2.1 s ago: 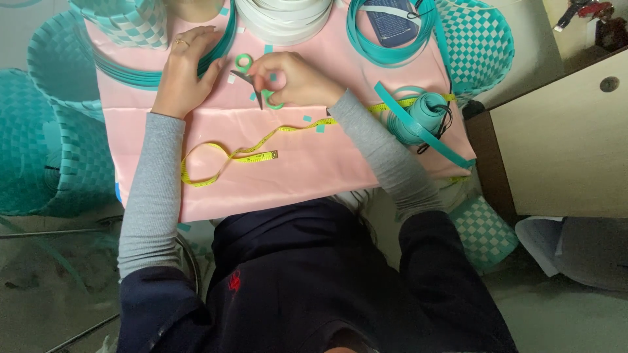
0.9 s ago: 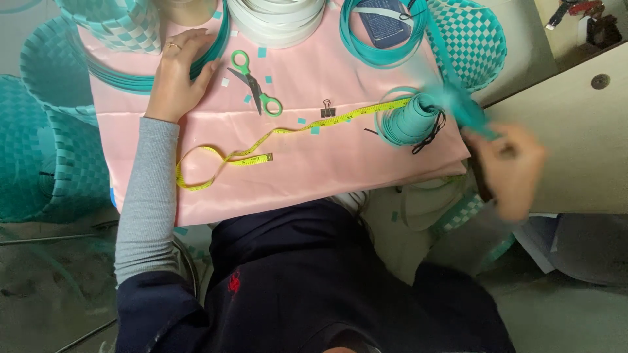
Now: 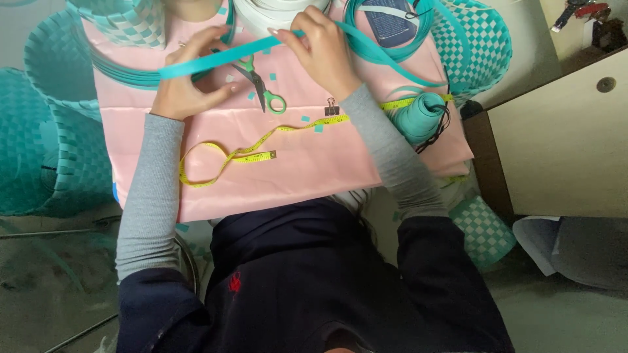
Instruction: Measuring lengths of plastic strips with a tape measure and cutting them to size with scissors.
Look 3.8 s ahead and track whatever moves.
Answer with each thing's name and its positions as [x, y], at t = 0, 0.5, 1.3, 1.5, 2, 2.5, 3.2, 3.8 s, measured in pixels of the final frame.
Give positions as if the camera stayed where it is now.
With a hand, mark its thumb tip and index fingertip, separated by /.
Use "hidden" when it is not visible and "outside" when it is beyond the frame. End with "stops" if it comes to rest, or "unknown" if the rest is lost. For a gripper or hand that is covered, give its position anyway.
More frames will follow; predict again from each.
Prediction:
long teal plastic strip: [265, 43] [256, 25] [243, 59] [245, 59] [322, 50] [273, 73] [282, 79] [236, 74]
yellow tape measure: [270, 133] [270, 133] [251, 75] [262, 55] [255, 61] [258, 58] [281, 26] [252, 74]
left hand: [235, 79]/[223, 31] [202, 34]/[212, 32] [227, 54]/[234, 44] [240, 69]/[247, 56] [244, 75]/[252, 62] [244, 82]/[243, 68] [238, 64]/[233, 53] [253, 78]/[241, 49]
right hand: [274, 32]/[296, 39] [285, 21]/[303, 2] [260, 71]/[249, 71] [271, 51]/[280, 66] [265, 60]/[286, 69] [275, 31]/[288, 44] outside/[326, 20] [254, 72]/[254, 70]

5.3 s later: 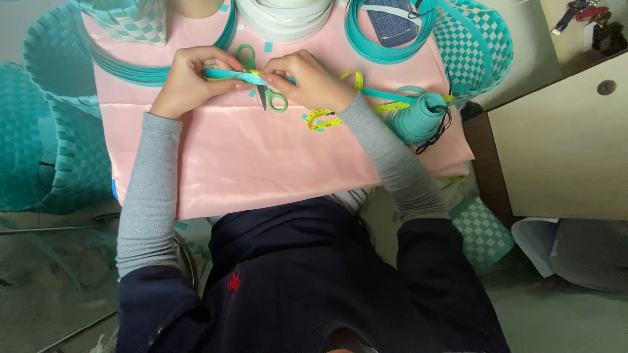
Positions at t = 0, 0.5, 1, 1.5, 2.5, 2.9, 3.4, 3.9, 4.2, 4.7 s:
long teal plastic strip: [245, 77] [238, 62] [239, 60] [235, 62] [237, 66] [243, 65] [243, 59] [241, 61] [243, 58] [245, 57]
yellow tape measure: [255, 73] [250, 58] [250, 58] [250, 64] [250, 65] [250, 62] [249, 54] [244, 55] stops
left hand: [245, 86]/[240, 67] [217, 50]/[216, 49] [217, 46]/[201, 34] [223, 48]/[222, 27] [227, 51]/[215, 38] [219, 44]/[214, 42] [214, 41]/[207, 35] [204, 33]/[197, 36] [204, 33]/[197, 28] [211, 37]/[200, 27]
right hand: [263, 77]/[266, 86] [272, 68]/[268, 69] [269, 69]/[267, 67] [269, 75]/[261, 73] [274, 68]/[265, 74] [276, 67]/[266, 71] [274, 58]/[260, 62] [273, 62]/[265, 67] stops

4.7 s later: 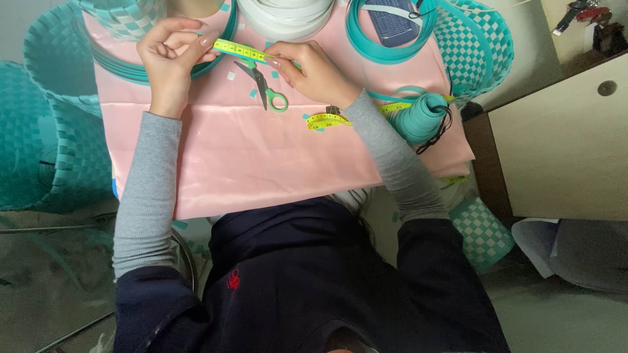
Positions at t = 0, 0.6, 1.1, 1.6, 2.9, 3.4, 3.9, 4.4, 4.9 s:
long teal plastic strip: [245, 57] [241, 53] [234, 46] [231, 44] [230, 45] [224, 35] [292, 73] [265, 63] [240, 48]
yellow tape measure: [245, 52] [241, 48] [234, 41] [231, 39] [231, 41] [246, 49] [263, 72] [256, 65] [237, 51]
left hand: [211, 37]/[200, 26] [196, 22]/[183, 25] [174, 13]/[163, 17] [171, 11]/[161, 16] [167, 11]/[159, 18] [184, 21]/[176, 10] [253, 63]/[245, 59] [220, 50]/[216, 59] [185, 35]/[183, 51]
right hand: [277, 60]/[270, 69] [275, 64]/[262, 65] [282, 55]/[263, 44] [282, 50]/[264, 43] [273, 53]/[275, 52] [275, 55]/[271, 54] [263, 70]/[257, 68] [267, 73]/[256, 65] [279, 56]/[261, 54]

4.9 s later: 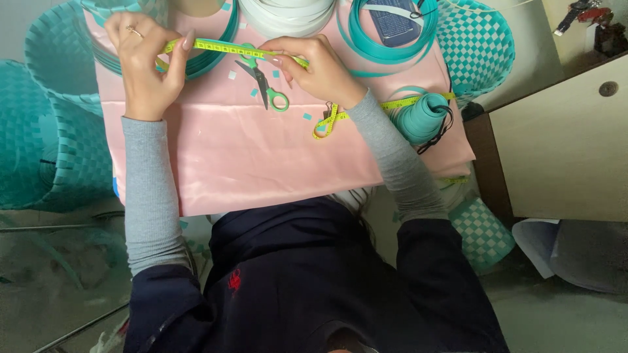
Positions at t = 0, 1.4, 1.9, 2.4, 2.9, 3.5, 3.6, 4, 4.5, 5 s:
long teal plastic strip: [240, 47] [270, 76] [253, 60] [250, 55] [249, 57] [266, 71] [267, 72] [272, 68] [272, 69] [257, 63]
yellow tape measure: [237, 50] [263, 76] [250, 64] [250, 60] [249, 63] [262, 75] [263, 76] [255, 74] [258, 75] [254, 68]
left hand: [186, 34]/[183, 50] [248, 67]/[241, 77] [215, 50]/[211, 67] [208, 46]/[202, 66] [212, 47]/[204, 66] [240, 74]/[245, 54] [249, 68]/[248, 53] [240, 62]/[232, 75] [226, 57]/[217, 72] [223, 56]/[216, 71]
right hand: [279, 56]/[261, 53] [264, 78]/[260, 84] [269, 66]/[259, 66] [277, 60]/[270, 54] [275, 62]/[269, 60] [268, 72]/[259, 71] [265, 75]/[260, 74] [267, 74]/[261, 69] [275, 84]/[284, 82] [278, 65]/[278, 67]

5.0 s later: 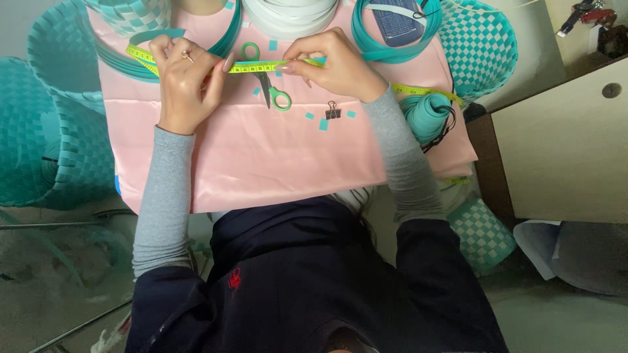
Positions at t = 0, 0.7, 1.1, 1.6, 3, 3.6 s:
long teal plastic strip: [260, 63] [260, 64] [260, 75] [260, 74] [269, 76] [264, 68]
yellow tape measure: [257, 68] [257, 68] [257, 71] [257, 70] [293, 72] [258, 71]
left hand: [226, 55]/[219, 71] [223, 56]/[218, 73] [223, 58]/[217, 78] [223, 57]/[217, 77] [257, 71]/[255, 70] [228, 62]/[231, 75]
right hand: [281, 65]/[281, 67] [283, 64]/[286, 63] [287, 64]/[286, 65] [286, 63]/[283, 66] [271, 72]/[271, 75] [275, 73]/[279, 77]

